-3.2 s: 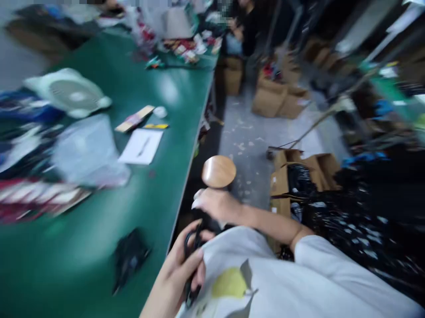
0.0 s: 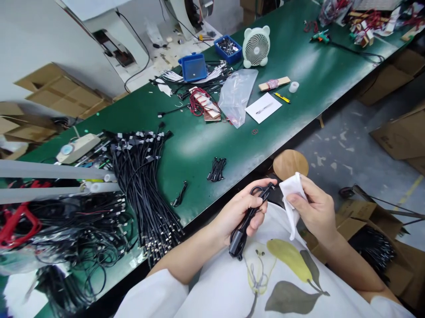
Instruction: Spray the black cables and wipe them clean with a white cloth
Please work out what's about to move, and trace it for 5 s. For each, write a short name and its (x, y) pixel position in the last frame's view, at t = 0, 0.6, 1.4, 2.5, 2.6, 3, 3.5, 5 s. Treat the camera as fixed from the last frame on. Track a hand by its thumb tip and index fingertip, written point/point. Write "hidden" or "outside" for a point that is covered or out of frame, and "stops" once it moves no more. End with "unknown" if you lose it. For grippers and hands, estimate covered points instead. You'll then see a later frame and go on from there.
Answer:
white cloth: (292, 194) (284, 189) (284, 195) (284, 192) (290, 196) (297, 197) (277, 192) (252, 190)
coiled black cable: (247, 221) (254, 229) (254, 221) (260, 223) (263, 223) (280, 219) (271, 195) (169, 190)
left hand: (265, 200)/(272, 181) (279, 207)/(275, 198) (278, 202)/(283, 193) (286, 201)/(286, 191) (287, 201)/(288, 193) (294, 207)/(294, 203) (269, 206)/(269, 184) (184, 182)/(179, 177)
right hand: (286, 195)/(288, 195) (281, 196)/(277, 190) (288, 201)/(282, 199) (293, 201)/(281, 197) (295, 202)/(284, 198) (304, 206)/(296, 201) (275, 188)/(279, 196) (249, 182)/(249, 185)

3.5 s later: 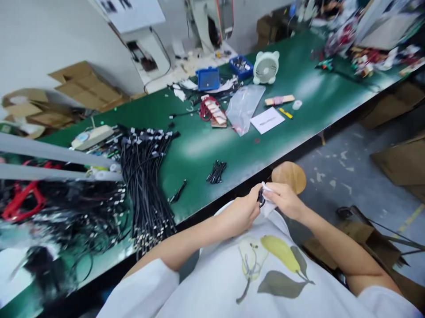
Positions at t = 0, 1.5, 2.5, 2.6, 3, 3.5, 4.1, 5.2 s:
white cloth: (268, 196) (247, 196) (269, 188) (265, 177) (265, 180) (264, 181) (270, 187) (273, 189)
coiled black cable: (261, 197) (168, 188) (182, 189) stops
coiled black cable: hidden hidden (238, 201) (241, 202) (251, 208) (250, 210) (243, 211) (251, 209)
left hand: (259, 208)/(262, 189) (184, 182)/(181, 176) (246, 197)/(254, 180) (251, 199)/(259, 185) (264, 204)/(265, 187) (264, 203)/(268, 190) (260, 201)/(265, 201) (262, 207)/(266, 207)
right hand: (266, 192)/(269, 201) (245, 187)/(244, 190) (268, 188)/(263, 183) (265, 188)/(262, 181) (268, 187)/(268, 188) (268, 187)/(266, 190) (277, 189)/(269, 185) (276, 193)/(273, 195)

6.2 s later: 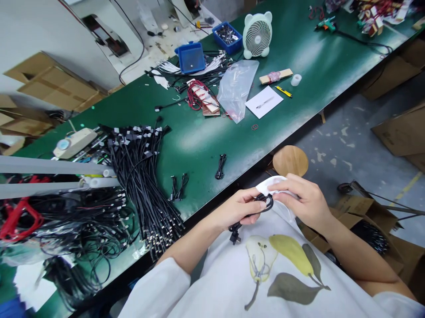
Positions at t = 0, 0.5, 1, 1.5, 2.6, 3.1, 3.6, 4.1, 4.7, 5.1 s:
white cloth: (274, 186) (276, 178) (261, 178) (266, 178) (272, 173) (261, 178) (235, 191) (257, 196) (266, 179) (264, 179)
coiled black cable: (252, 212) (255, 208) (203, 179) hidden (187, 186) stops
coiled black cable: (220, 166) (220, 166) (220, 166) (220, 166) (220, 166) (220, 166) (220, 166) (220, 163) (221, 165) (245, 187)
left hand: (269, 204)/(274, 199) (258, 202)/(267, 186) (205, 177)/(205, 171) (202, 175)/(196, 165) (261, 167)/(256, 163) (253, 177)/(256, 177) unknown
right hand: (276, 194)/(270, 190) (277, 172)/(278, 177) (267, 178)/(260, 177) (272, 169)/(260, 173) (286, 173)/(267, 167) (270, 188)/(265, 176) (236, 193)/(236, 192) (249, 192)/(249, 192) (257, 176)/(257, 173) (264, 176)/(260, 173)

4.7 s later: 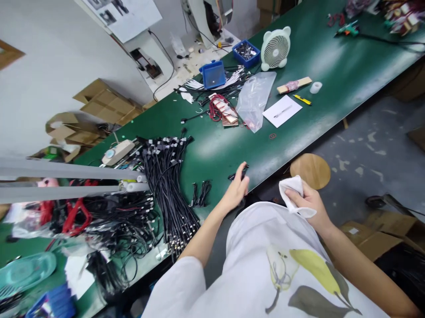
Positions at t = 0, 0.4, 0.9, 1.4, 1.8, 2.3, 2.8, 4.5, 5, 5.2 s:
white cloth: (294, 195) (298, 198) (345, 202) (314, 209) (339, 206) (316, 210) (312, 213) (281, 199) (278, 205) (283, 201)
coiled black cable: (243, 177) (271, 202) (273, 196) (285, 210) (277, 202) (278, 207) (270, 212) (202, 186) (205, 190) (205, 190)
coiled black cable: (232, 177) (232, 177) (232, 177) (232, 177) (232, 177) (232, 177) (232, 177) (232, 177) (238, 165) (246, 175)
left hand: (246, 177)/(242, 165) (289, 209)/(288, 190) (294, 200)/(293, 188) (299, 212)/(311, 195) (305, 206)/(306, 195) (301, 210)/(303, 198) (300, 213)/(304, 205) (201, 187)/(194, 182) (241, 167)/(241, 165) (247, 170)/(250, 165)
right hand: (284, 191)/(284, 188) (296, 195)/(293, 192) (330, 185)/(336, 188) (318, 195)/(319, 202) (335, 191)/(333, 201) (311, 204)/(318, 206) (310, 213)/(314, 213) (278, 189)/(277, 188) (275, 200)/(275, 201) (280, 198)/(280, 197)

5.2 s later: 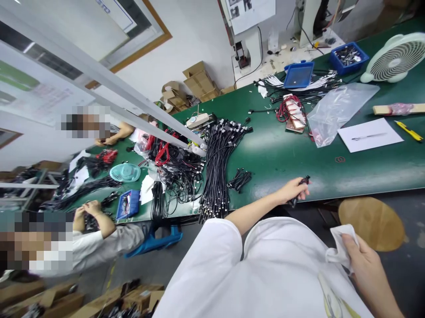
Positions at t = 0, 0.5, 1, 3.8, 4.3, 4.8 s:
white cloth: (341, 245) (421, 265) (393, 268) hidden hidden hidden
coiled black cable: (299, 190) (315, 244) (334, 256) hidden hidden (310, 231)
left hand: (307, 187)/(310, 183) (369, 241)/(378, 227) (394, 282)/(384, 244) unknown
right hand: (341, 239)/(336, 236) (424, 258)/(408, 244) (381, 252)/(387, 248) unknown

